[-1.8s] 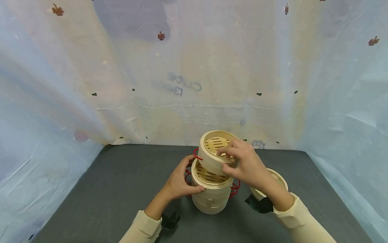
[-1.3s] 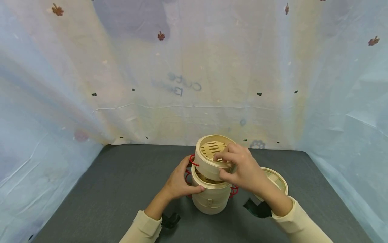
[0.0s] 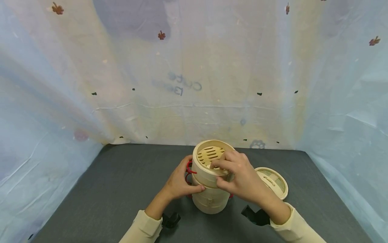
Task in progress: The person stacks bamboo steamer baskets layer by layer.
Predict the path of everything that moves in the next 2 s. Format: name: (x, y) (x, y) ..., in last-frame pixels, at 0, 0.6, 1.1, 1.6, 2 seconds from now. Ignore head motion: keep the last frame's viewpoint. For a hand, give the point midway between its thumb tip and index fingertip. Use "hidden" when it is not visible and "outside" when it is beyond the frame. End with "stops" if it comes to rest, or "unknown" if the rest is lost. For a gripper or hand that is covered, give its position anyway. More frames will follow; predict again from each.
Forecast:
left hand: (200, 172) (200, 172) (199, 171) (199, 168) (197, 163)
right hand: (213, 174) (211, 176) (210, 176) (215, 168) (230, 162)

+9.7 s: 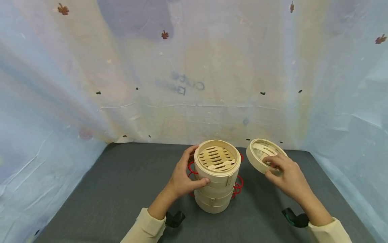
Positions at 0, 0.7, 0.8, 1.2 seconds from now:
round woven bamboo steamer lid: (267, 157) (262, 146) (260, 144) (255, 138)
right hand: (264, 168) (260, 158) (259, 156) (254, 151)

